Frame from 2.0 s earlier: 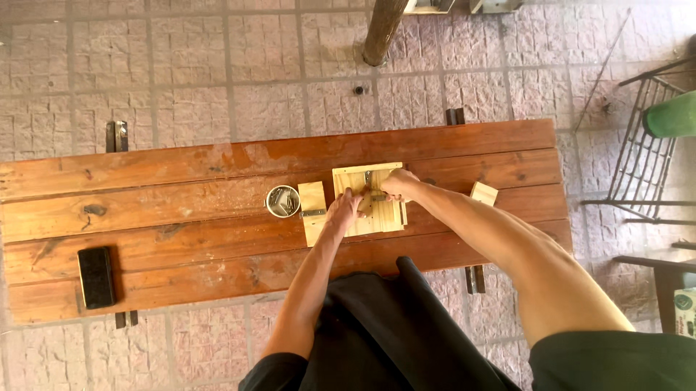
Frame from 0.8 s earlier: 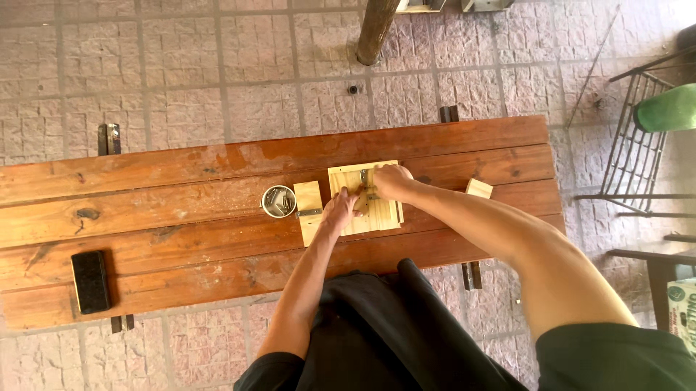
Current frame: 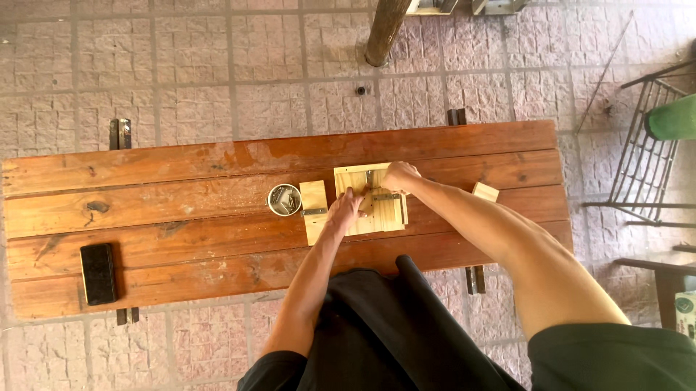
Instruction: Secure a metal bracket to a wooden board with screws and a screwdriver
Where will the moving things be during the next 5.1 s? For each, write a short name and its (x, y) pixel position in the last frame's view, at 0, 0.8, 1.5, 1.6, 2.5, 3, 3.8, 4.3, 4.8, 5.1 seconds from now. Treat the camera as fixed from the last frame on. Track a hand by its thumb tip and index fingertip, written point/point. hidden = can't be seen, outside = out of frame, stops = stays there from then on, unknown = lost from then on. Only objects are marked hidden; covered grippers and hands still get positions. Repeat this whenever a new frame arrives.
screwdriver with dark handle: (383, 187) (371, 184) (371, 185) (372, 182) (383, 192) (377, 212) (352, 226) (330, 218) (337, 215) (339, 214)
left hand: (367, 217)/(371, 187) (367, 215)/(370, 187) (366, 217)/(366, 200) (365, 216)/(368, 188) (366, 216)/(369, 188) (353, 222)/(349, 208) (289, 222)/(290, 219) (282, 202)/(284, 195) (288, 192)/(286, 190) (284, 188)/(283, 190)
right hand: (387, 185)/(393, 190) (382, 184)/(382, 185) (384, 179)/(384, 185) (386, 177)/(384, 180) (384, 192)/(391, 201) (372, 218)/(374, 226) (348, 238)/(359, 230) (312, 229)/(318, 222) (313, 230)/(316, 228) (317, 230)/(318, 230)

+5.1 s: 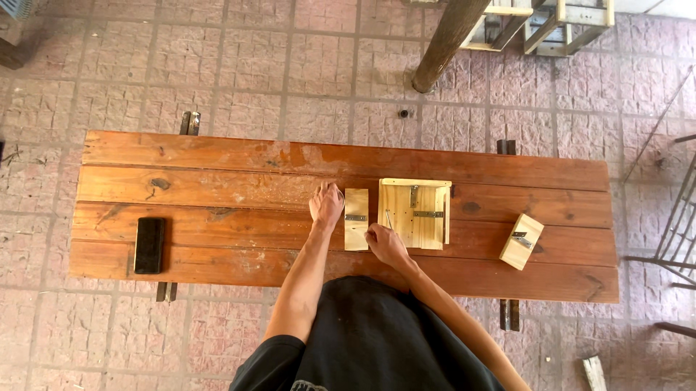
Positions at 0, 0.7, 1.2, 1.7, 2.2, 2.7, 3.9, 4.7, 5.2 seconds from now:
screwdriver with dark handle: (389, 225) (391, 224) (393, 234) (420, 221) (426, 216) (422, 215) (435, 196) (434, 185) (432, 184)
small metal screw: hidden hidden hidden (396, 199) (410, 199) (407, 197) (408, 196) (412, 193) hidden
left hand: (337, 193)/(336, 195) (339, 199)/(338, 196) (342, 195)/(341, 197) (400, 205)/(398, 203) (408, 201)/(407, 200) (405, 200)/(404, 200) (407, 197)/(406, 196) (404, 201)/(407, 196) (446, 185)/(442, 176)
right hand: (365, 237)/(366, 238) (372, 237)/(373, 237) (388, 246)/(398, 236) (418, 226)/(419, 227) (424, 225)/(425, 229) (423, 228)/(422, 231) (440, 205)/(440, 203) (433, 191)/(434, 178) (431, 186)/(432, 181)

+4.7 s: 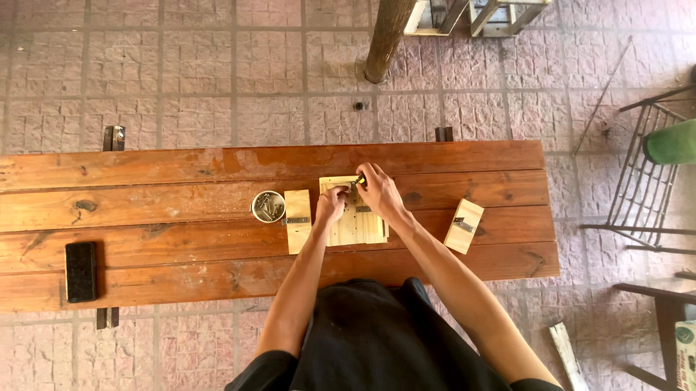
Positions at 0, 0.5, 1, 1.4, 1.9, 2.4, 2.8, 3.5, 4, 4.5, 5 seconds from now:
left hand: (342, 197)/(346, 192) (365, 180)/(361, 171) (360, 176)/(367, 172) (366, 178)/(365, 176) (372, 178)/(366, 174) (370, 179)/(371, 178) (372, 176)/(371, 171) (371, 171)/(369, 171) (368, 183)/(365, 181) (369, 176)/(373, 172) (348, 193)/(347, 203)
right hand: (358, 186)/(357, 173) (356, 182)/(356, 177) (352, 179)/(358, 181) (354, 186)/(357, 176) (359, 182)/(363, 188) (356, 186)/(361, 186) (360, 181)/(361, 189) (351, 182)/(359, 187) (355, 188)/(364, 196) (350, 187)/(361, 188) (367, 190)/(368, 193)

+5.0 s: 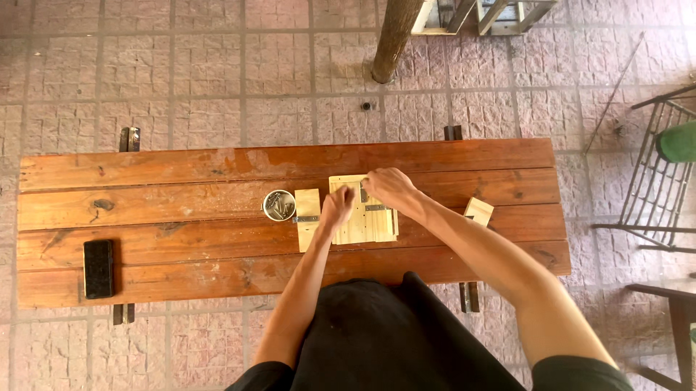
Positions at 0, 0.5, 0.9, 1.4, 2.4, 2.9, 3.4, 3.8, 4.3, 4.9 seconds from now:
left hand: (355, 190)/(354, 200) (357, 216)/(363, 199) stops
right hand: (374, 188)/(375, 191) (375, 189)/(383, 191) (388, 186)/(388, 190) (375, 190)/(380, 191) (379, 197)/(384, 197) (382, 180)/(382, 182) (373, 195)/(378, 196) (377, 188)/(379, 187) (380, 184)/(380, 187) (369, 185)/(379, 182)

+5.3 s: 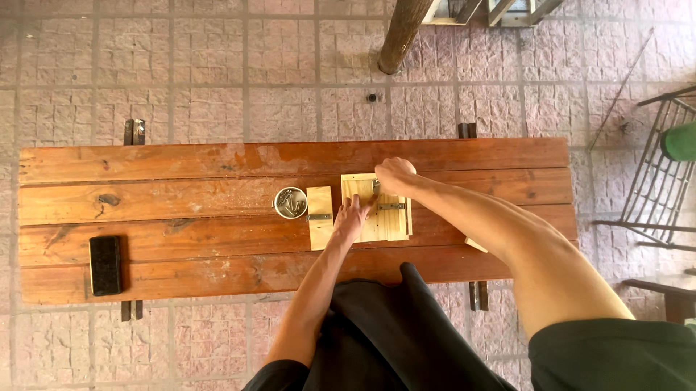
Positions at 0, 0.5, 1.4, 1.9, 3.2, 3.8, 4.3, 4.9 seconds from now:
screwdriver with dark handle: (380, 179) (391, 183) (386, 185) (378, 187) hidden (381, 185) (396, 211) (426, 218)
left hand: (369, 215)/(377, 195) (368, 215)/(377, 195) (369, 216)/(377, 197) (369, 216)/(378, 197) (368, 216)/(373, 204) (366, 216)/(377, 197) (369, 225)/(371, 203) (362, 245)/(361, 220)
right hand: (388, 185)/(389, 186) (391, 188)/(400, 193) (388, 190)/(392, 195) (389, 190)/(391, 195) (374, 184)/(376, 193) (390, 193)/(391, 195) (402, 217)/(411, 229) (421, 231)/(429, 229)

